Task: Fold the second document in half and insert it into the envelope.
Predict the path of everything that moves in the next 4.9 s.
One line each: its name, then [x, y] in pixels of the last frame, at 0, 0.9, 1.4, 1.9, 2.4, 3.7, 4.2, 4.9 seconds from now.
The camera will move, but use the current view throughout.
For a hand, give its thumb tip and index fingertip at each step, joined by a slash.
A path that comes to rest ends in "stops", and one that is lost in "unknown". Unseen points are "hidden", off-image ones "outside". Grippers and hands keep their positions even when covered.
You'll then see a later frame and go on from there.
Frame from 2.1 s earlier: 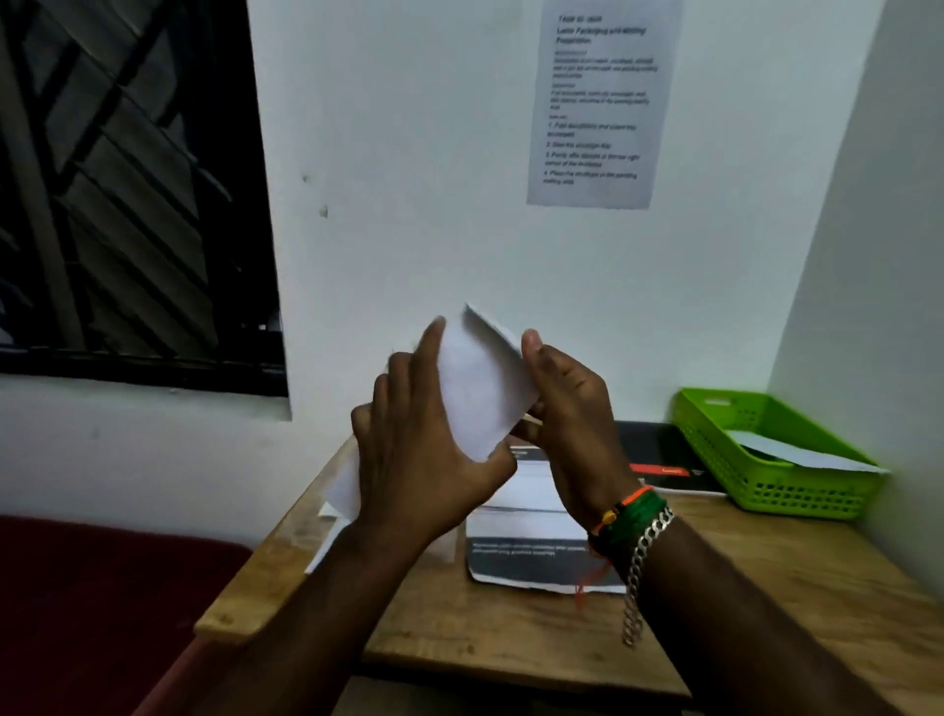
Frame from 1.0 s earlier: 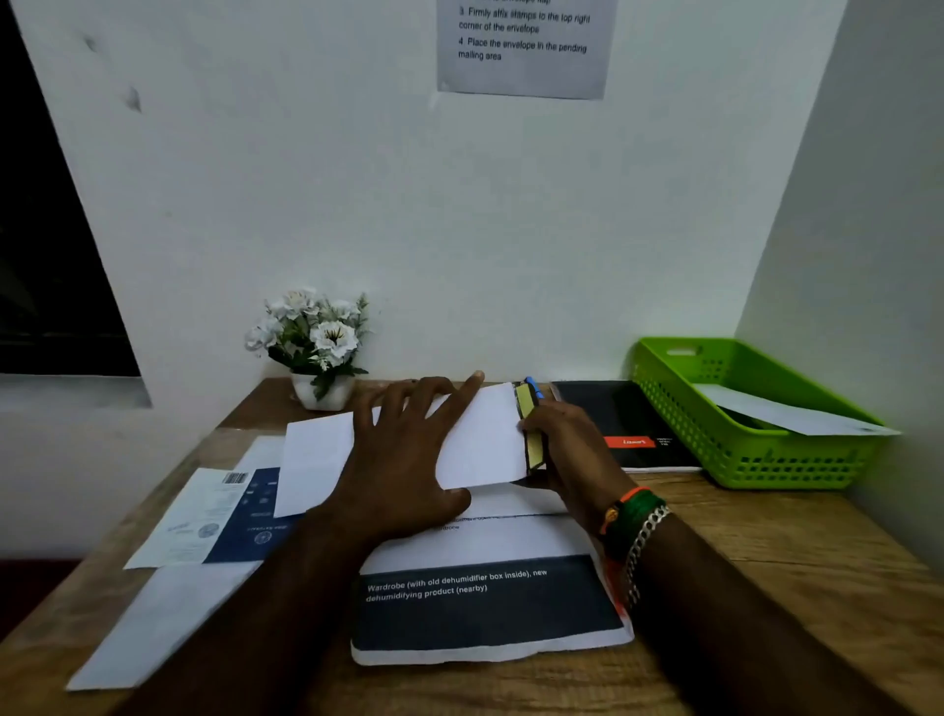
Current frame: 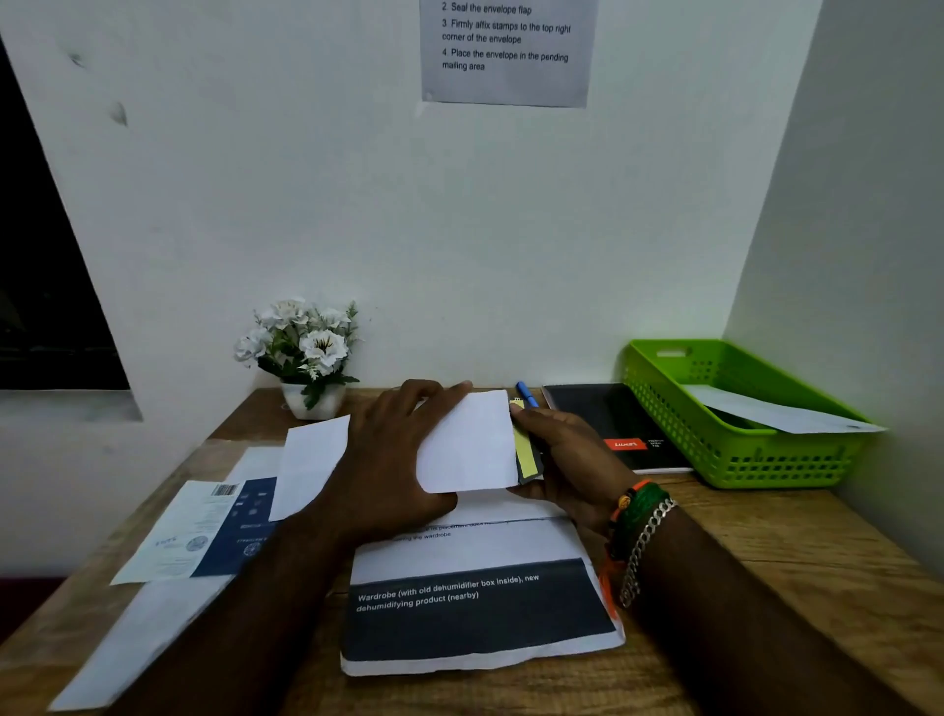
white envelope: [401, 453] [406, 464] [375, 458] [369, 444] [350, 437] [359, 455] [368, 457] [378, 461]
folded white document: [475, 506] [475, 506] [469, 500] [496, 478] [581, 355] [577, 438] [584, 437] [536, 428]
left hand: [448, 493]/[464, 383] [449, 509]/[447, 404] [424, 493]/[419, 388] [422, 478]/[411, 378] [413, 459]/[389, 361] [430, 487]/[432, 387] [428, 491]/[437, 388] [440, 491]/[447, 392]
right hand: [505, 408]/[491, 416] [491, 464]/[482, 442] [523, 494]/[520, 460] [550, 452]/[548, 449] [637, 369]/[639, 363] [616, 413]/[607, 407] [622, 412]/[615, 404] [576, 396]/[590, 386]

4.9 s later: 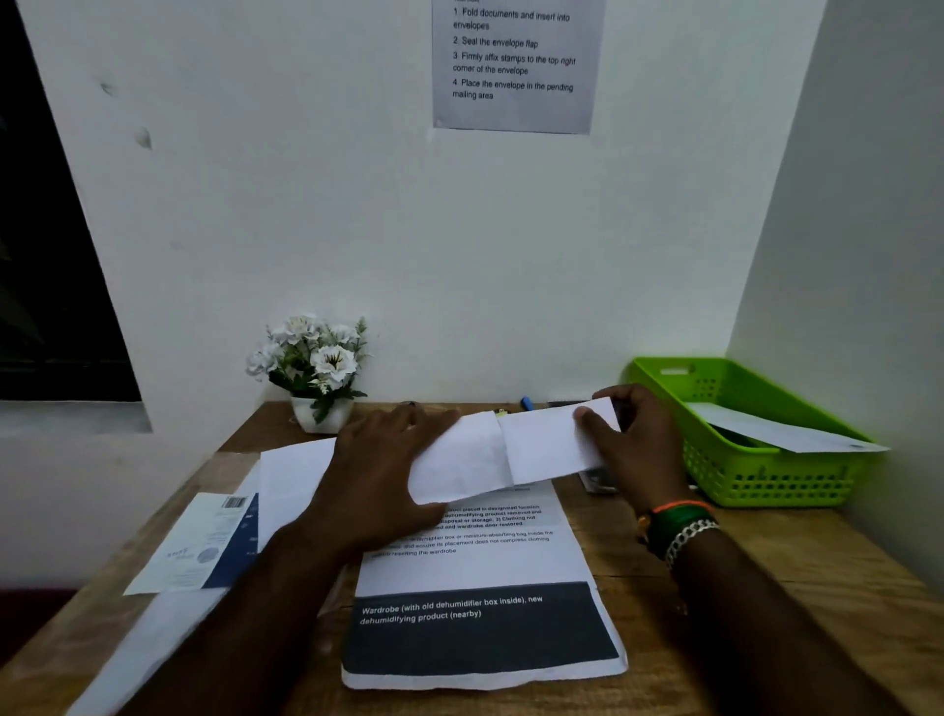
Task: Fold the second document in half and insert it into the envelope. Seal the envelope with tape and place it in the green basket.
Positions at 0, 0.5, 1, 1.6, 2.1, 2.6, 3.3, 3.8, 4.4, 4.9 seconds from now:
white envelope: [386, 475] [402, 476] [401, 476] [391, 465] [397, 462] [517, 359] [496, 415] [429, 501] [432, 509] [432, 509]
small roll of stickers: [406, 409] [406, 409] [406, 409] [406, 409] [406, 409] [406, 409] [406, 409] [406, 409] [447, 411] [481, 413]
left hand: [447, 506]/[455, 408] [464, 506]/[464, 405] [466, 506]/[464, 404] [467, 493]/[457, 425] [478, 491]/[466, 421] [501, 425]/[484, 375] [414, 393]/[423, 394] [332, 482]/[315, 463] [420, 416]/[406, 383] [495, 432]/[491, 394]
right hand: [581, 413]/[595, 403] [535, 438]/[538, 432] [515, 432]/[509, 423] [511, 446]/[527, 436] [507, 440]/[503, 432] [624, 357]/[638, 355] [488, 429]/[502, 404] [511, 504]/[517, 496] [510, 468]/[519, 467] [507, 436]/[512, 431]

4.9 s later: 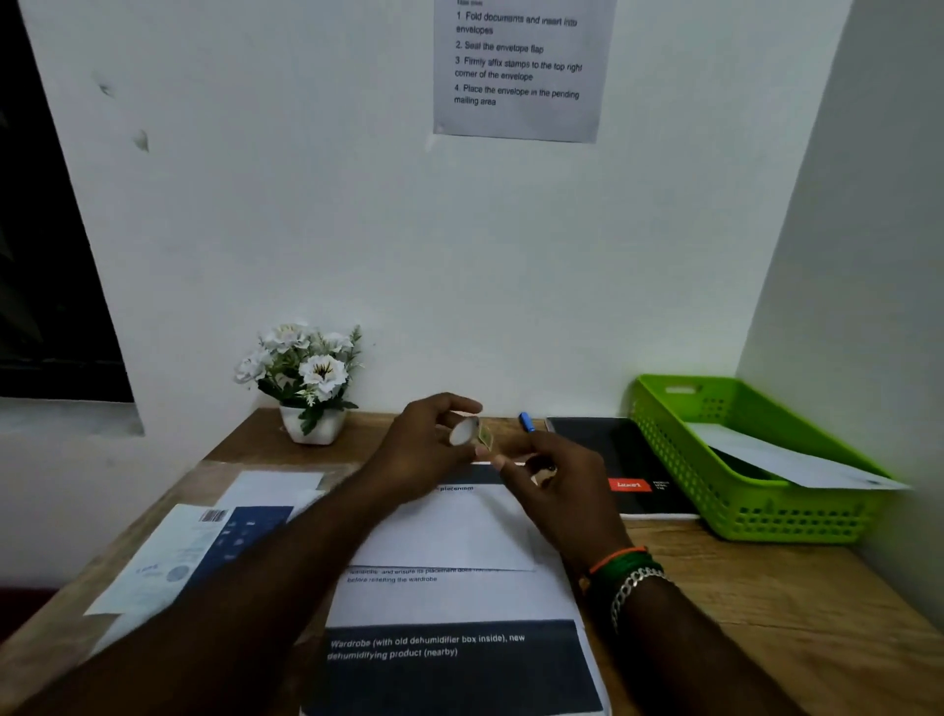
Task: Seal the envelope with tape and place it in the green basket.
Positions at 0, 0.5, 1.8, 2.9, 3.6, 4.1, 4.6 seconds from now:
small roll of stickers: [469, 434] [485, 450] [393, 432] stops
small green sticker: hidden [501, 449] [491, 454] [493, 492] [523, 494] [516, 516] [512, 519]
left hand: [486, 453]/[483, 413] [503, 470]/[497, 426] [486, 422]/[483, 452] [500, 517]/[508, 443] [503, 564]/[486, 484] [511, 581]/[497, 501] [510, 579]/[498, 506]
right hand: [495, 459]/[502, 455] [511, 446]/[509, 452] [501, 457]/[511, 463] [502, 482]/[502, 484] [531, 484]/[531, 487] [522, 510]/[524, 509] [516, 515]/[518, 514]

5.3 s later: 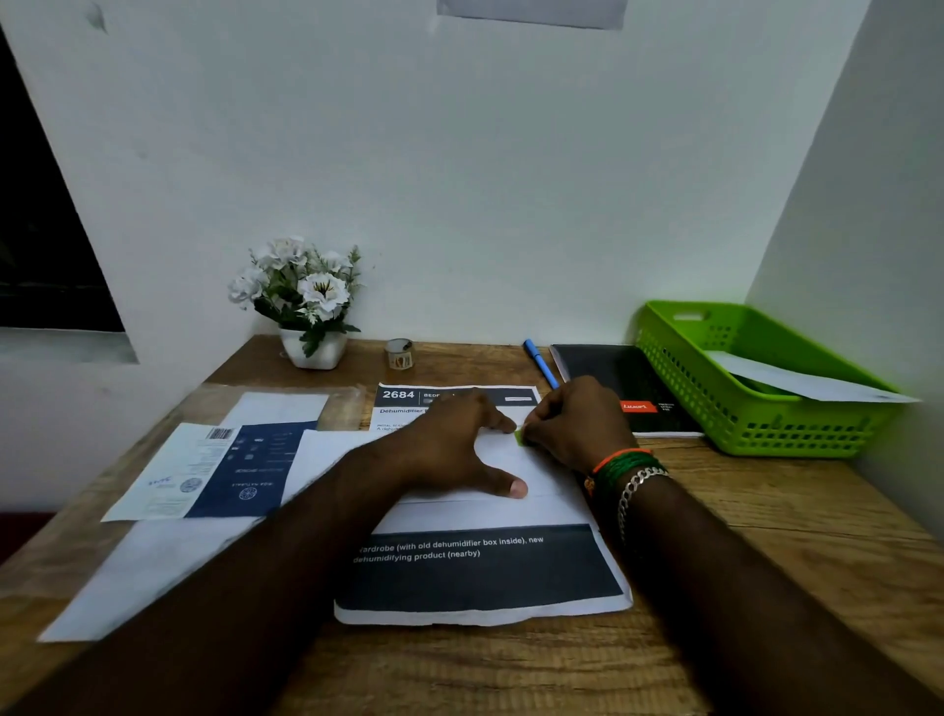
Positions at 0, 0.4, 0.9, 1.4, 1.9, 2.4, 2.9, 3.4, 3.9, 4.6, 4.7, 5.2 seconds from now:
small green sticker: [521, 437] [520, 436] [526, 438] [523, 437] [526, 438] [528, 439] [531, 440] [531, 441] [526, 436] [526, 434] [525, 428] [535, 407]
left hand: [523, 488]/[514, 422] [523, 487]/[514, 424] [525, 487]/[517, 421] [523, 490]/[514, 426] [523, 489]/[516, 424] [522, 491]/[513, 424] [524, 489]/[510, 421] [523, 490]/[510, 425] [523, 492]/[510, 426] [524, 495]/[508, 419] [524, 495]/[510, 416] [490, 410]/[489, 396]
right hand: [531, 423]/[531, 426] [527, 432]/[531, 430] [562, 395]/[557, 395] [533, 426]/[539, 430] [521, 437]/[529, 439] [517, 428]/[528, 432] [536, 435]/[555, 442] [526, 442]/[547, 448] [524, 427]/[544, 437] [535, 418]/[539, 429] stops

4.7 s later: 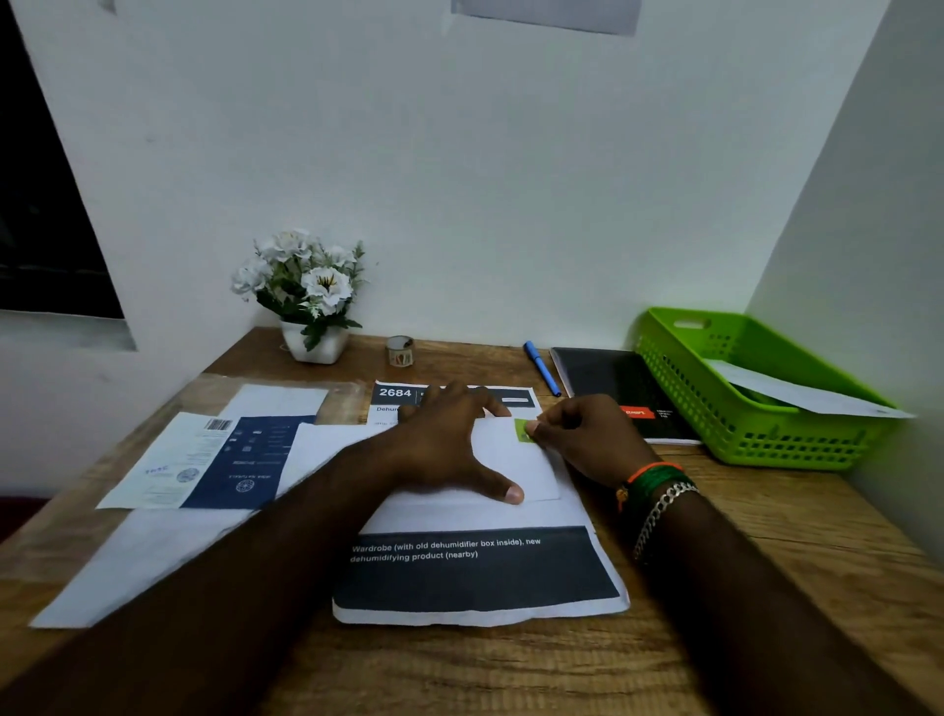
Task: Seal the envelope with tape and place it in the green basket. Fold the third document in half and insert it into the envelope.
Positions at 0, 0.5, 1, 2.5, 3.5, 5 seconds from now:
white envelope: [417, 462] [430, 447] [689, 397] [830, 384] [828, 392] [828, 392]
printed sheet with dark bands: [474, 520] [474, 520] [474, 520] [474, 520] [473, 489] [481, 512]
small green sticker: [524, 430] [535, 409] [835, 406] hidden [856, 397] [856, 397]
left hand: [521, 496]/[510, 417] [489, 410]/[489, 397] [512, 346]/[514, 331] [763, 409]/[759, 384] [444, 436]/[422, 365] [470, 440]/[465, 420]
right hand: [527, 425]/[532, 433] [531, 422]/[540, 432] [826, 426]/[840, 435] [812, 404]/[800, 408] [525, 411]/[523, 395] [467, 446]/[454, 432]

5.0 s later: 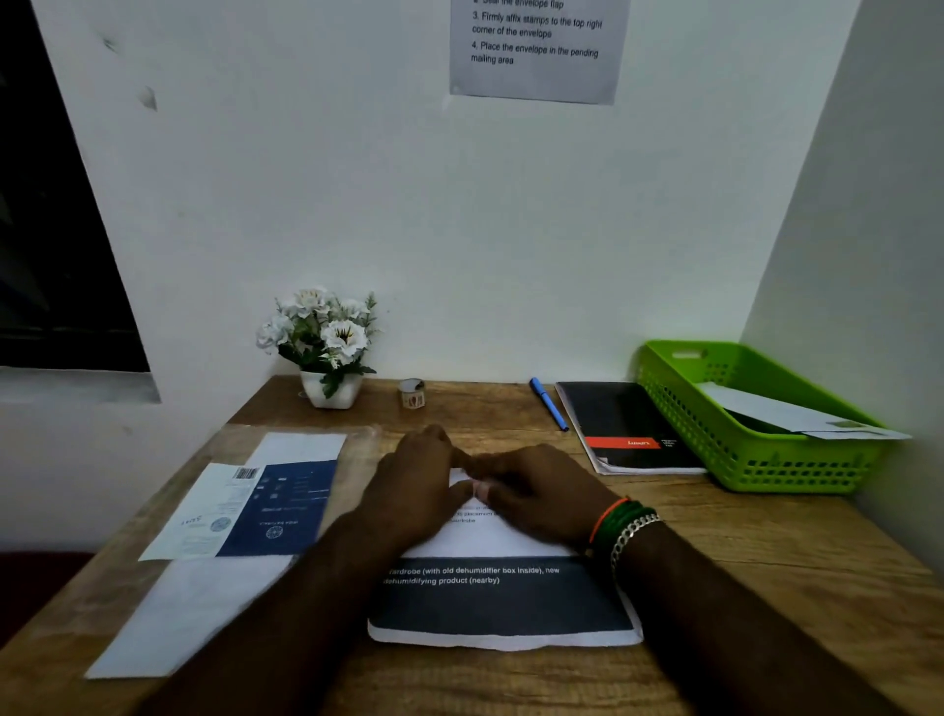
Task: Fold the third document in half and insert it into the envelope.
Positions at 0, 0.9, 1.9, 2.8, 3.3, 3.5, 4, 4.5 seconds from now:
printed sheet with dark bands: [499, 549] [498, 545] [496, 546] [509, 544] [505, 505] [498, 492] [499, 510] [480, 511]
left hand: [484, 479]/[477, 459] [432, 446]/[409, 439] [465, 470]/[446, 445] [484, 426]/[476, 436] [419, 413]/[419, 418] [414, 415]/[417, 415] [462, 468]/[446, 465] [475, 476]/[472, 460]
right hand: [481, 485]/[468, 471] [526, 475]/[529, 471] [532, 466]/[532, 448] [519, 432]/[519, 427] [558, 420]/[562, 419] [572, 421]/[574, 414] [569, 459]/[570, 461] [476, 501]/[468, 457]

